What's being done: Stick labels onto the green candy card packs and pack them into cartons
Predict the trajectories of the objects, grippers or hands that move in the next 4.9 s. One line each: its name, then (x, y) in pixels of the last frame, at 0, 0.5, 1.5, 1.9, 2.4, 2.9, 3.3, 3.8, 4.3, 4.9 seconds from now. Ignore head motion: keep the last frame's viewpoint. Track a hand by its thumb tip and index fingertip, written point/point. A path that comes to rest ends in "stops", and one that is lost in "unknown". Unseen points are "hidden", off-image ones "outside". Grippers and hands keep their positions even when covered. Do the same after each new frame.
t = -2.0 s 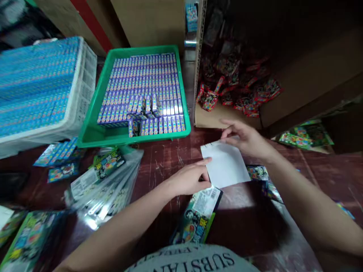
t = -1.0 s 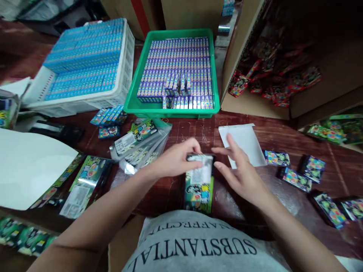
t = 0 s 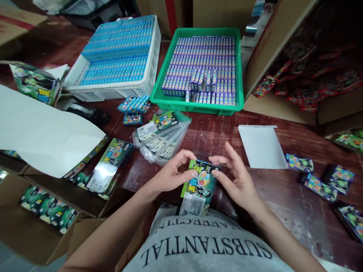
green candy card pack: (199, 189) (191, 191) (190, 191) (176, 188) (104, 166) stops
green candy card pack: (158, 126) (158, 126) (158, 126) (158, 126) (158, 126) (176, 143) (179, 148) (193, 172) (192, 160) (177, 153)
left hand: (197, 174)/(196, 164) (183, 165)/(185, 164) (182, 170)/(183, 168) (156, 175)/(159, 165) (100, 141)/(100, 131) (176, 142)/(174, 130) (177, 147)/(185, 137) (197, 177)/(202, 162) (184, 149)/(182, 140) (142, 132)/(139, 122)
right hand: (216, 173)/(226, 144) (201, 170)/(210, 144) (191, 167)/(189, 165) (164, 171)/(164, 162) (164, 143)/(158, 141) (191, 144)/(186, 139) (193, 134)/(200, 122) (205, 155)/(208, 162) (196, 149)/(197, 151) (182, 149)/(185, 145)

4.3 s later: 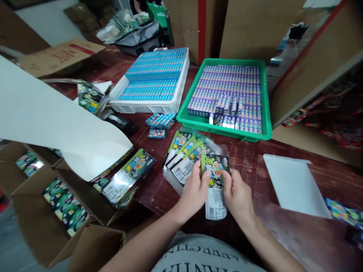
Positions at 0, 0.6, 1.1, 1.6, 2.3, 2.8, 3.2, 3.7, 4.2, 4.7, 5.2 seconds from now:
green candy card pack: (216, 185) (199, 173) (192, 170) (192, 170) (192, 170) (192, 170) (192, 170) (192, 170) (186, 203) (189, 204) (192, 204)
small blue candy box: (157, 134) (157, 134) (189, 150) (236, 173) (245, 173) (241, 174) (241, 174) (241, 177) (230, 179) (223, 202) (227, 207)
small purple candy box: hidden hidden hidden (255, 173) (251, 176) (255, 174) (255, 174) (254, 176) (243, 184) (239, 206) (243, 210)
small red candy packet: hidden hidden hidden hidden (303, 108) (307, 102) (315, 145) (272, 180) hidden hidden hidden
small green candy packet: hidden hidden hidden hidden hidden outside outside (299, 182) (285, 179) (282, 187) (282, 187)
left hand: (211, 173)/(208, 162) (170, 148)/(168, 138) (159, 132)/(167, 126) (238, 177)/(242, 163) (241, 183)/(247, 157) (312, 115)/(316, 108) (310, 139)/(320, 135) (239, 181)/(257, 164) (201, 218)/(207, 185) (205, 221)/(207, 186) (207, 223)/(211, 188)
right hand: (223, 175)/(221, 175) (206, 172)/(208, 166) (221, 113)/(222, 86) (257, 188)/(255, 160) (250, 173)/(252, 171) outside outside (276, 189)/(281, 161) (239, 196)/(232, 171) (232, 219)/(222, 195) (236, 226)/(226, 201)

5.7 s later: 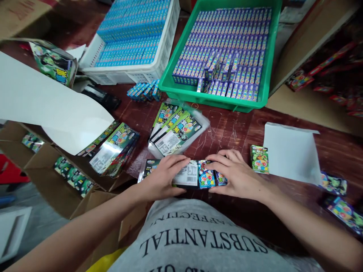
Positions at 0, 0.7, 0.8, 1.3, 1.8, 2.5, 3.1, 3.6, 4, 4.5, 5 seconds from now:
green candy card pack: (171, 172) (171, 165) (173, 169) (174, 171) (181, 175) (186, 175) (188, 172) (177, 172) (189, 173) (194, 168) (203, 163)
small blue candy box: (206, 175) (210, 165) (215, 159) (209, 173) hidden hidden hidden hidden hidden hidden hidden
small purple candy box: (221, 176) (223, 170) (229, 166) (222, 179) (215, 177) (218, 179) hidden hidden hidden hidden hidden
small red candy packet: hidden hidden hidden hidden hidden hidden (231, 169) (230, 159) (221, 175) (222, 165) hidden
small green candy packet: (260, 159) (260, 159) (260, 159) (260, 159) (260, 159) (260, 159) (260, 159) (260, 159) (260, 159) (259, 160) (238, 158)
left hand: (184, 188)/(193, 161) (188, 181)/(191, 152) (187, 184)/(194, 156) (189, 185)/(195, 156) (197, 191)/(202, 165) (201, 192)/(206, 162) (203, 188)/(209, 159) (193, 185)/(198, 159) (205, 189)/(211, 160) (210, 180)/(212, 151) (218, 177)/(222, 146)
right hand: (211, 188)/(204, 169) (211, 177)/(214, 158) (213, 177)/(218, 156) (209, 188)/(212, 168) (223, 189)/(215, 167) (219, 194)/(216, 168) (247, 184)/(236, 167) (226, 171)/(224, 152) (221, 194)/(213, 168) (262, 173)/(255, 148) (239, 172)/(226, 146)

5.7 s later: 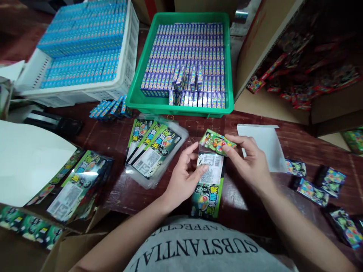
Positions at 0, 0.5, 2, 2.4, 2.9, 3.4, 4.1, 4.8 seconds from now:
green candy card pack: (207, 185) (205, 190) (199, 189) (202, 188) (227, 195) (225, 189) (210, 198) (216, 179)
white label sheet: (262, 147) (262, 147) (262, 147) (262, 147) (261, 148) (261, 140) (253, 143) (253, 143)
small green candy packet: (217, 142) (218, 150) hidden hidden hidden hidden hidden hidden
left hand: (206, 168)/(196, 145) (205, 177)/(195, 150) (194, 164)/(195, 164) (199, 163)/(197, 165) (246, 175)/(246, 171) (234, 165)/(235, 162) (218, 178)/(212, 169) (194, 199)/(195, 178)
right hand: (225, 150)/(225, 139) (224, 157)/(223, 146) (213, 171)/(210, 168) (214, 165)/(213, 168) (244, 123)/(237, 120) (278, 142)/(269, 130) (224, 174)/(228, 149) (238, 175)/(261, 152)

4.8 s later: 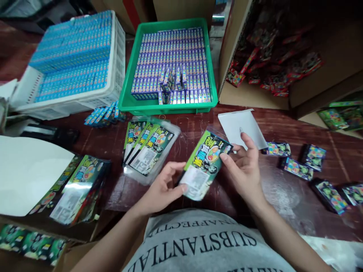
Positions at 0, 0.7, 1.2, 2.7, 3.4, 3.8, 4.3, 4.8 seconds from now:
green candy card pack: (205, 165) (205, 186) (206, 189) (148, 173) (71, 190) stops
green candy card pack: (152, 150) (152, 150) (152, 150) (152, 150) (155, 151) (146, 153) (160, 179) (157, 164)
left hand: (187, 185)/(187, 167) (197, 176)/(193, 162) (197, 164)/(199, 161) (166, 196)/(143, 159) (159, 157)/(146, 139) (140, 151)/(143, 151) (159, 184)/(163, 165) (136, 156)/(137, 149)
right hand: (224, 158)/(242, 135) (217, 171)/(235, 142) (219, 172)/(235, 140) unknown

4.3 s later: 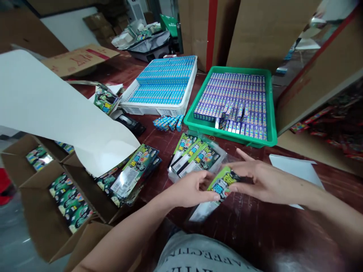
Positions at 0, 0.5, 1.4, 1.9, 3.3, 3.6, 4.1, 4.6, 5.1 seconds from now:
green candy card pack: (214, 193) (206, 177) (208, 204) (209, 206) (196, 191) (208, 197) (199, 203) (189, 185) (201, 188)
small blue candy box: hidden hidden hidden hidden (237, 172) (237, 172) (237, 172) (238, 191) (238, 196)
small purple candy box: hidden hidden hidden hidden (246, 112) (258, 121) (260, 176) (257, 196) (256, 200)
left hand: (219, 197)/(220, 181) (197, 163)/(196, 157) (200, 172)/(199, 172) (201, 176)/(202, 176) (202, 160)/(204, 167) (209, 159)/(210, 167) (201, 168)/(199, 173) (175, 167)/(174, 170) (192, 167)/(189, 170)
right hand: (234, 186)/(231, 186) (209, 169)/(209, 170) (210, 174)/(212, 173) (214, 179)/(213, 179) (239, 126)/(245, 99) (249, 129)/(258, 116) (259, 197)/(263, 158) (244, 205)/(238, 174) (245, 216)/(239, 186)

